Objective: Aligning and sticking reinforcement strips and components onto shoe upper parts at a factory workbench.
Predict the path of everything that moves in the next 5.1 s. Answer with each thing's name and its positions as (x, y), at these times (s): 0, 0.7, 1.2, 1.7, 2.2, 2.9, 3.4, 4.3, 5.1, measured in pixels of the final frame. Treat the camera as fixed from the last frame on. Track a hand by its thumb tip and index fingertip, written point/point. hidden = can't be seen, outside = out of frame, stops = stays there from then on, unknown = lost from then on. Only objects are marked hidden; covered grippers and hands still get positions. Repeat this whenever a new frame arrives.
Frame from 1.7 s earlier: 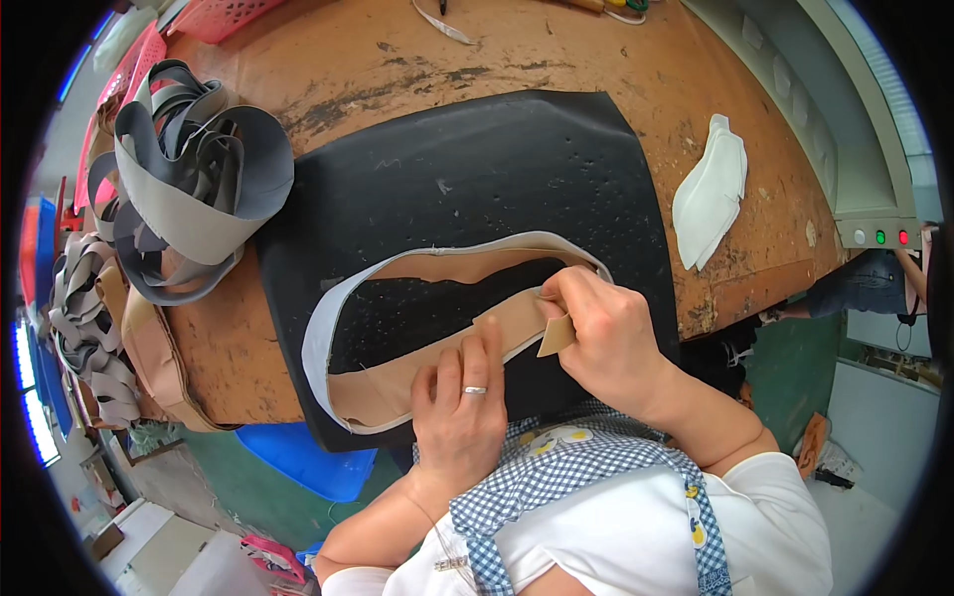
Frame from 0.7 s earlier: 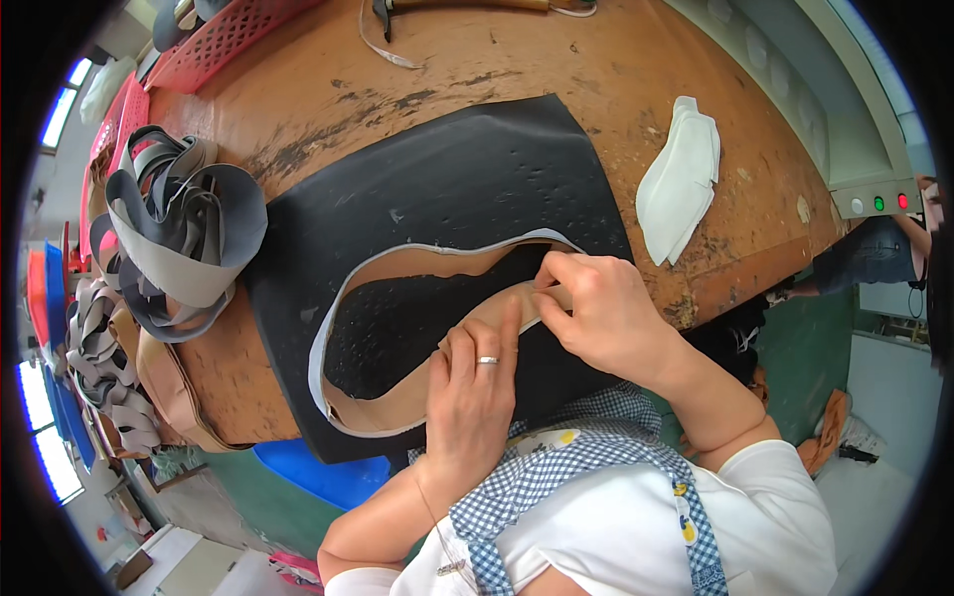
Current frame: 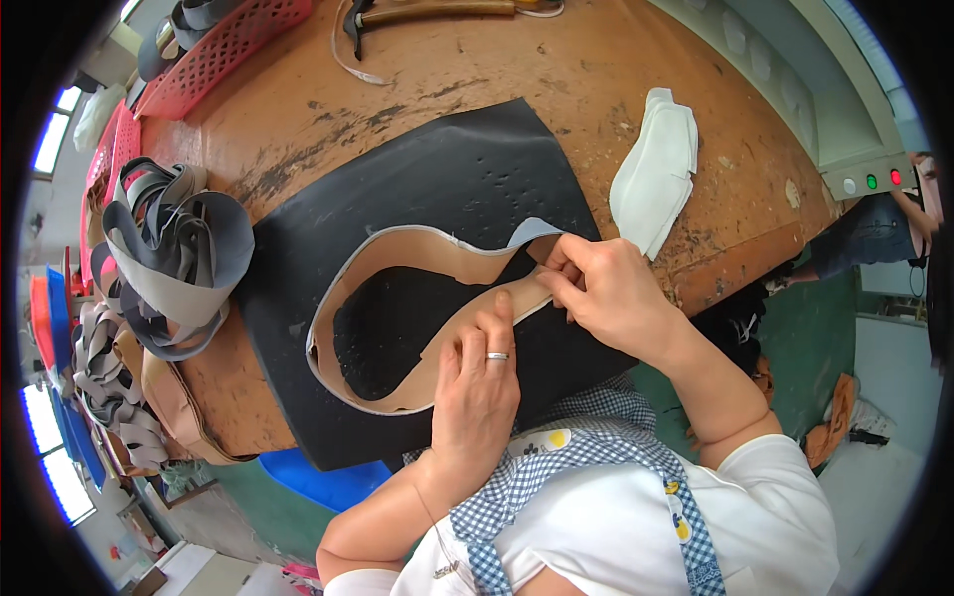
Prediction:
grey shoe upper loop with tan reinforcement lining: (428, 372) (433, 366) (497, 228) (488, 354) (522, 327) (492, 338) (513, 312) (489, 339) (477, 368)
left hand: (489, 363)/(498, 297) (521, 334)/(523, 277) (503, 373)/(488, 308) (445, 388)/(450, 359) (480, 416)/(492, 397) (464, 416)/(465, 377) (471, 348)/(479, 344) (477, 346)/(473, 366) (459, 377)/(456, 389)
right hand: (546, 273)/(557, 273) (528, 245)/(541, 214) (490, 171)/(491, 182) (547, 332)/(528, 318) (535, 386)/(526, 373) (556, 303)/(557, 292) (570, 338)/(559, 318) (518, 367)/(506, 312) (505, 409)/(483, 342)

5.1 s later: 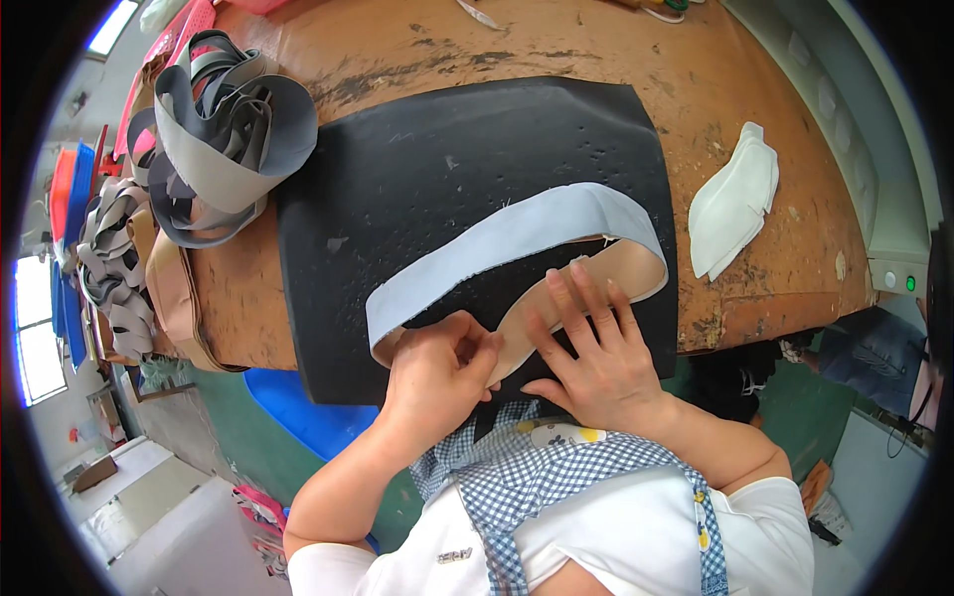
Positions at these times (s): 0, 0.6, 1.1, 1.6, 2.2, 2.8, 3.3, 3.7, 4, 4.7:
grey shoe upper loop with tan reinforcement lining: (516, 335) (503, 352) (512, 339) (481, 363) (472, 366) (483, 365) (509, 372) (497, 376) (488, 371) (516, 373)
left hand: (494, 340)/(486, 351) (482, 366)/(477, 376) (478, 367)/(477, 377) (477, 367)/(473, 378) (446, 392)/(450, 369) (456, 392)/(459, 379) (456, 418)/(473, 397) (468, 402)/(463, 389) (437, 367)/(433, 369) (495, 392)/(482, 382)
right hand: (530, 386)/(531, 310) (519, 397)/(518, 319) (517, 415)/(508, 337) (508, 418)/(495, 356) (502, 404)/(493, 359) (514, 398)/(509, 384) (497, 390)/(478, 398) (487, 398)/(475, 394) (514, 379)/(512, 382) (563, 399)/(549, 380)

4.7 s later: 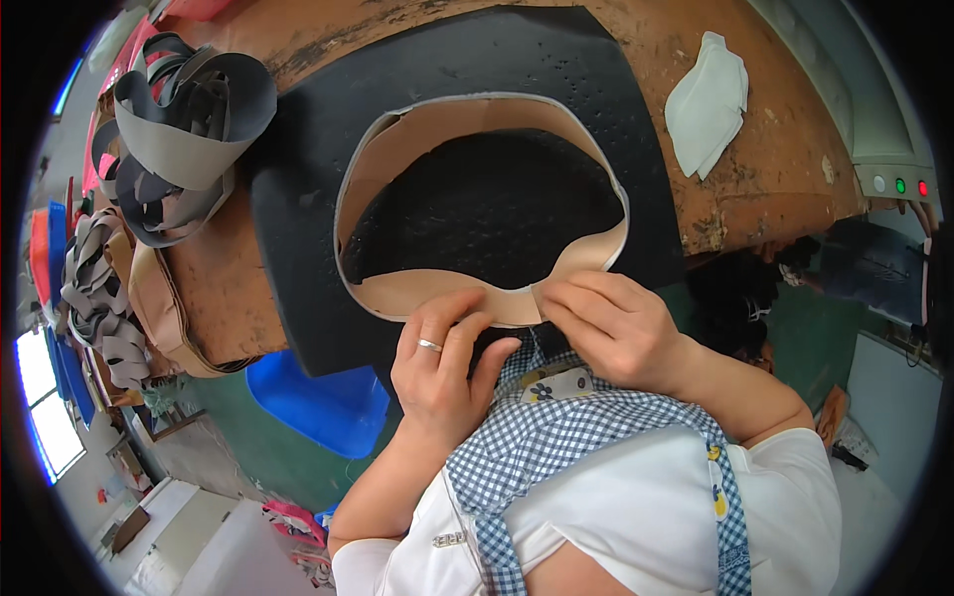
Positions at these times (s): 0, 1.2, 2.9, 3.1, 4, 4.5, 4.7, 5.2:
grey shoe upper loop with tan reinforcement lining: (516, 304) (507, 278) (546, 265) (544, 263) (531, 265) (535, 259) (535, 260) (544, 258)
left hand: (497, 330)/(481, 319) (480, 305)/(477, 294) (549, 329)/(525, 270) (531, 340)/(525, 271) (518, 313)/(529, 273) (521, 301)/(535, 280) (521, 302)/(537, 283) (522, 296)/(535, 264)
right hand: (572, 325)/(552, 305) (535, 294)/(544, 271) (570, 270)/(572, 253) (597, 265)/(570, 239) (585, 278)/(563, 256) (584, 285)/(569, 269) (581, 287)/(568, 272) (590, 271)/(576, 263)

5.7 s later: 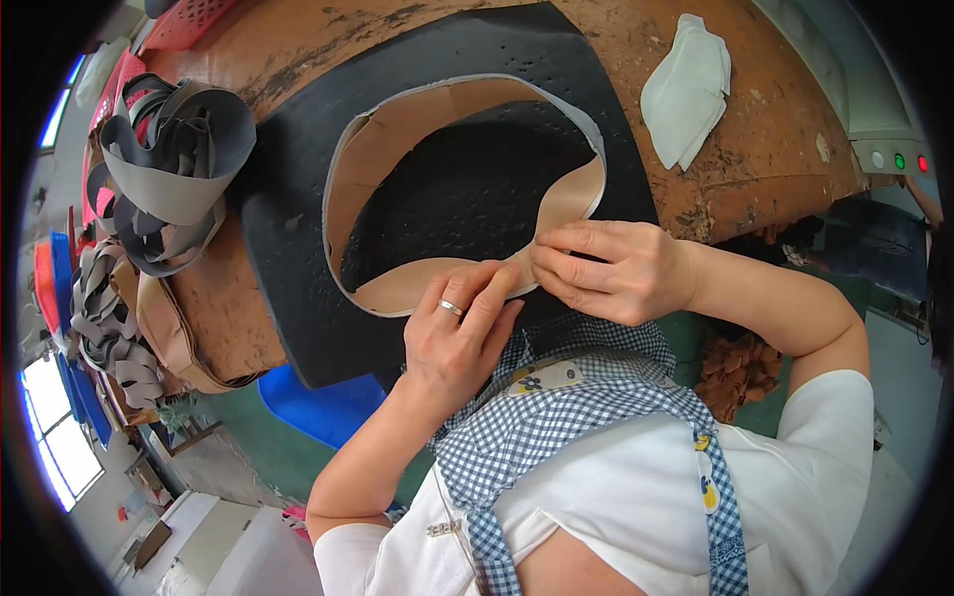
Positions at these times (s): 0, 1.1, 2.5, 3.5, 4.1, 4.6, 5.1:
grey shoe upper loop with tan reinforcement lining: (523, 265) (413, 185) (336, 300) (303, 181) outside hidden hidden
left hand: (505, 302)/(512, 266) (384, 176)/(376, 181) (264, 263)/(270, 269) (271, 254)/(268, 256) (340, 400)/(329, 385) (400, 396)/(382, 396) (378, 363)/(368, 370)
right hand: (566, 276)/(549, 269) (412, 151)/(418, 156) (430, 384)/(382, 329) (345, 142)/(342, 133) unknown

